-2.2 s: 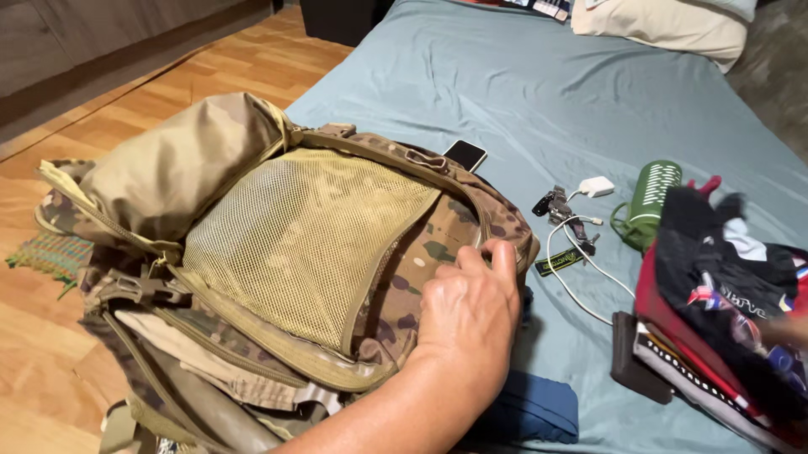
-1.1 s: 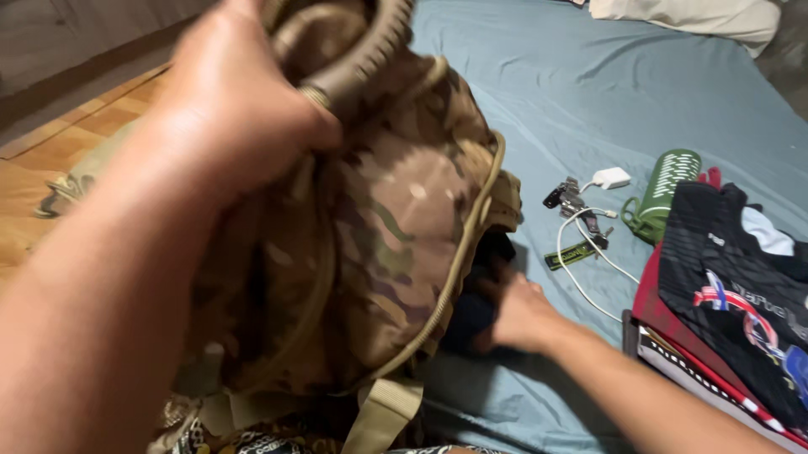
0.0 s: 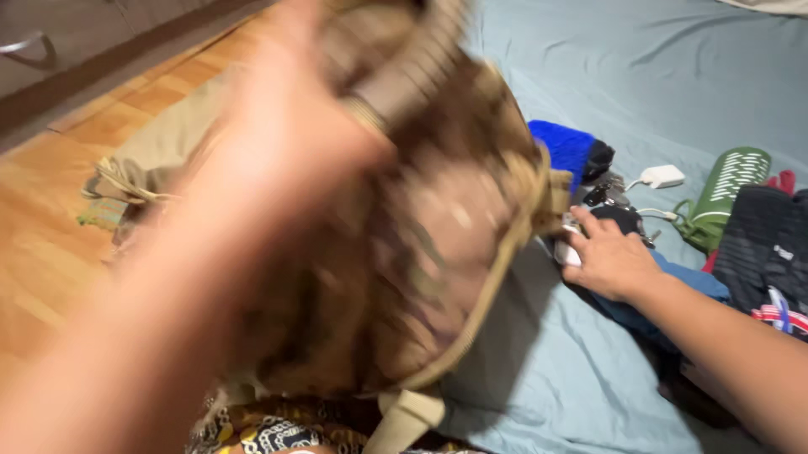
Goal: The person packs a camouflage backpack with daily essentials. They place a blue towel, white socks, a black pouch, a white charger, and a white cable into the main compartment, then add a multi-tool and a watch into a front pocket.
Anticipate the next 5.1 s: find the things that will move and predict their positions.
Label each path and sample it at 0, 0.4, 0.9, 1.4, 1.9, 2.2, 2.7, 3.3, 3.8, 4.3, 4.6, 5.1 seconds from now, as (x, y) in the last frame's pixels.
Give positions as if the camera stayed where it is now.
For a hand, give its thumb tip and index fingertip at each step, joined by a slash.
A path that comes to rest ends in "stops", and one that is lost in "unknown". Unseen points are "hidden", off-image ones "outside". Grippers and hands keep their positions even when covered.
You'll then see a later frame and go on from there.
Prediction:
camouflage backpack: (341, 214) (349, 264) (362, 273) (362, 273) (360, 285) (355, 283) (354, 289) (365, 294) (373, 271) stops
folded blue underwear: (656, 293) (637, 295) (671, 150) (512, 233) (489, 290) (472, 286) hidden hidden hidden hidden hidden hidden
blue underwear with lettered waistband: hidden hidden (696, 347) (696, 347) (696, 347) (696, 347) (696, 347) (696, 347) (696, 347) (704, 279) (713, 224) (496, 338)
folded white socks: (567, 250) (620, 256) stops
folded black socks: (616, 221) (639, 247) stops
left hand: (408, 208)/(389, 159) (560, 345)/(523, 270) (554, 292)/(542, 224) (463, 278)/(476, 234) (426, 228)/(412, 218) (423, 216)/(411, 206) (436, 216)/(429, 210) (436, 169)/(428, 160) (429, 219)/(411, 173) (427, 216)/(409, 171) (427, 207)/(417, 183) (510, 207)/(512, 201)
right hand: (561, 273)/(562, 236) (627, 307)/(652, 268) (638, 191)/(709, 132) (512, 255)/(541, 186) (480, 316)/(531, 283) (499, 288)/(470, 236) (424, 240)/(422, 241) (434, 189)/(407, 195) (638, 205)/(628, 190) (694, 307)/(721, 279) (706, 241)/(714, 201) (578, 206)/(561, 171)

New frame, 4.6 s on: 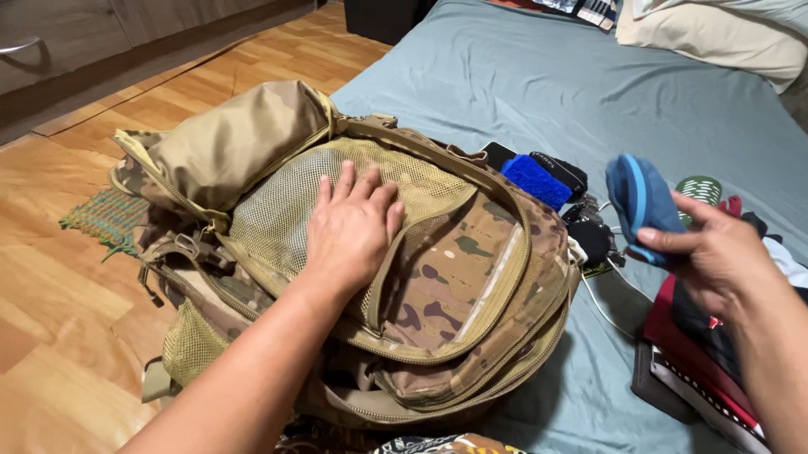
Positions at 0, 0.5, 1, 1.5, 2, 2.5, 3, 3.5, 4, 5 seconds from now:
camouflage backpack: (353, 265) (353, 265) (353, 265) (360, 268) (355, 263) (355, 261) (365, 248) (365, 248) (365, 248) (358, 258)
blue underwear with lettered waistband: (644, 211) (477, 261) (480, 280) hidden hidden hidden hidden hidden hidden hidden
folded black underwear: (563, 173) (563, 173) (563, 173) (563, 173) (563, 173) (563, 173) (563, 173) (541, 139) (555, 96) (474, 229)
left hand: (402, 203)/(392, 181) (479, 199)/(480, 195) (405, 256)/(401, 212) (423, 237)/(410, 215) (407, 239)/(402, 224) (416, 195)/(390, 182) (415, 200)/(390, 162) (413, 198)/(394, 162) (419, 196)/(400, 158) (437, 182)/(432, 178)
right hand: (645, 232)/(651, 197) (537, 199)/(522, 169) (499, 273)/(516, 205) (413, 244)/(416, 228) (390, 278)/(385, 282) (395, 307)/(375, 307) (594, 170)/(596, 151) (563, 191)/(587, 148) (582, 157)/(600, 169) (474, 256)/(476, 202)

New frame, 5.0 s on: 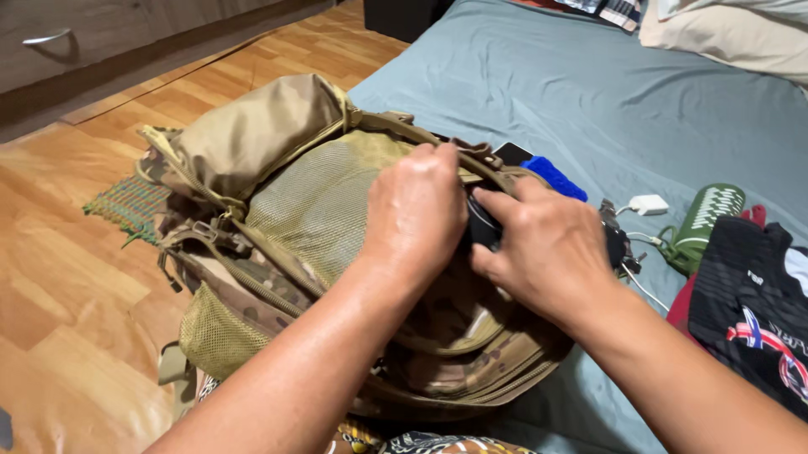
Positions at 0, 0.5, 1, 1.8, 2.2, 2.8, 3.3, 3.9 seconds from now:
left hand: (446, 178)/(441, 174) (451, 179)/(445, 171) (465, 190)/(459, 185) (400, 153)/(357, 103) (442, 217)/(437, 163) (445, 199)/(442, 145) (450, 211)/(443, 156) (575, 313)/(555, 235)
right hand: (480, 252)/(484, 200) (470, 230)/(460, 206) (431, 226)/(438, 213) (451, 257)/(456, 252) (443, 248)/(465, 249) (427, 266)/(439, 215) (612, 201)/(600, 192) (590, 280)/(590, 258)

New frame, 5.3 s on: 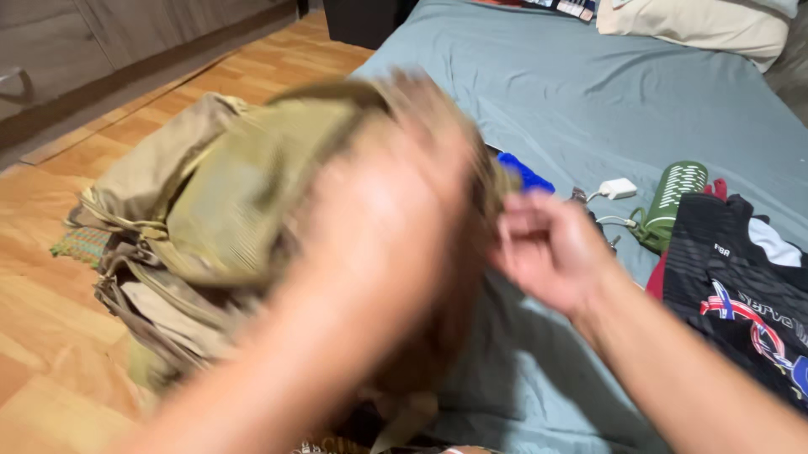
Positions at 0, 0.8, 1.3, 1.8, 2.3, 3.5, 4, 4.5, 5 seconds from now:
camouflage backpack: (297, 240) (322, 267) (322, 267) (322, 267) (322, 267) (322, 267) (322, 267) (322, 267) (334, 273)
folded white socks: (550, 245) (550, 245) (550, 245) (543, 247) (577, 233) (588, 227) (579, 288) (576, 370) (572, 371)
folded black socks: (553, 226) (553, 226) (553, 226) (553, 226) (553, 226) (588, 179) (568, 236) (578, 312) (575, 312)
left hand: (421, 226)/(433, 173) (433, 213)/(411, 148) (433, 212)/(412, 149) (431, 211)/(411, 151) (433, 212)/(413, 150) (381, 220)/(343, 154) (376, 223)/(342, 158) (351, 214)/(309, 163) (87, 129)/(58, 172)
right hand: (524, 203)/(519, 213) (475, 229)/(494, 199) (546, 250)/(593, 225) (550, 248)/(577, 247) (592, 230)/(603, 231) (655, 193)/(637, 185) (617, 258)/(613, 251) (575, 346)/(584, 327) (573, 344)/(582, 324)

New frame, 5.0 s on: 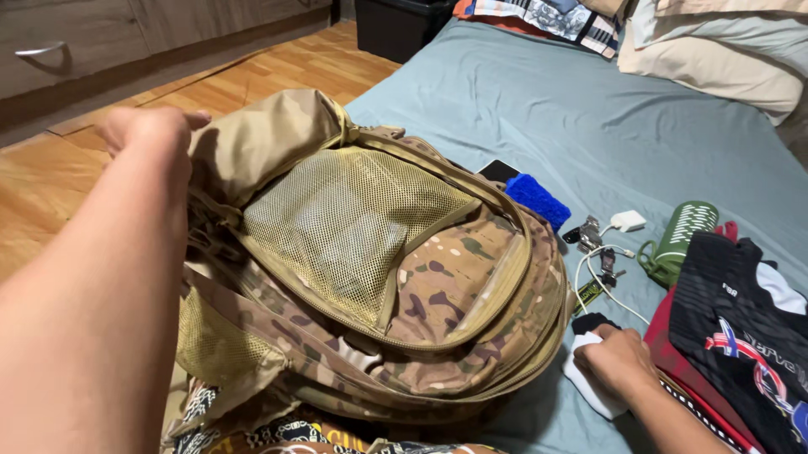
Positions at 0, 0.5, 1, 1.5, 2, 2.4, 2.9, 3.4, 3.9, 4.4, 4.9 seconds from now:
left hand: (157, 102)/(119, 140) (337, 286)/(330, 237) (406, 283)/(383, 238) (424, 281)/(409, 200) (418, 195)/(391, 152) (448, 218)/(396, 161) (492, 356)/(463, 269) (432, 193)/(348, 92) (56, 111)/(103, 108) (342, 174)/(314, 99) (350, 205)/(343, 183)

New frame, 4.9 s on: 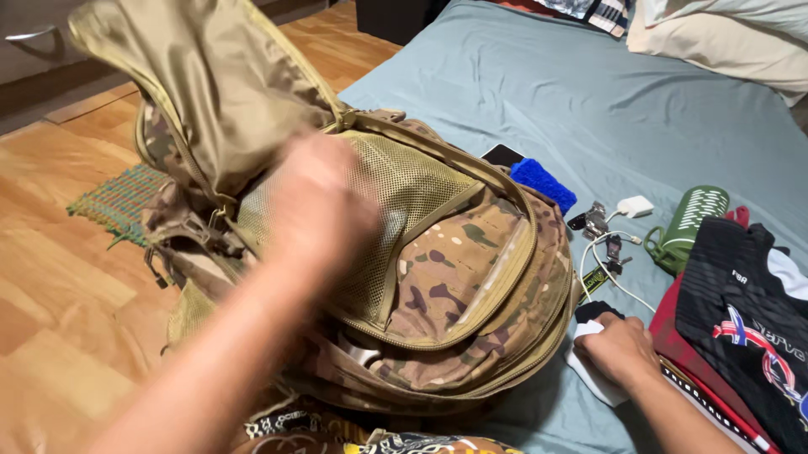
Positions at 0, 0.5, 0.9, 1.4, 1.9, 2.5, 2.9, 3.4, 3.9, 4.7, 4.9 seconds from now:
folded white socks: (595, 363) (594, 364) (601, 364) (628, 313) (508, 221) (330, 119) (335, 160) (346, 132) (462, 108) (421, 156) (440, 158)
folded black socks: (593, 311) (595, 313) (596, 312) (640, 266) (508, 151) (470, 126) (379, 92) (381, 135) (403, 137) (403, 137) hidden
left hand: (348, 193)/(340, 170) (390, 257)/(389, 240) (402, 216)/(392, 213) (425, 172)/(404, 140) (519, 190)/(492, 176) (305, 95)/(319, 93) (319, 131)/(310, 133) (334, 113)/(342, 119) (418, 91)/(412, 69) (421, 163)/(397, 135) (418, 150)/(404, 118)
right hand: (580, 342)/(593, 323) (580, 342)/(593, 322) (592, 346)/(597, 337) (634, 295)/(646, 289) (554, 177)/(539, 175) (490, 122)/(501, 81) (402, 106)/(375, 84) (410, 152)/(385, 111) (449, 108)/(464, 60) (425, 167)/(418, 150) (467, 135)/(459, 122)

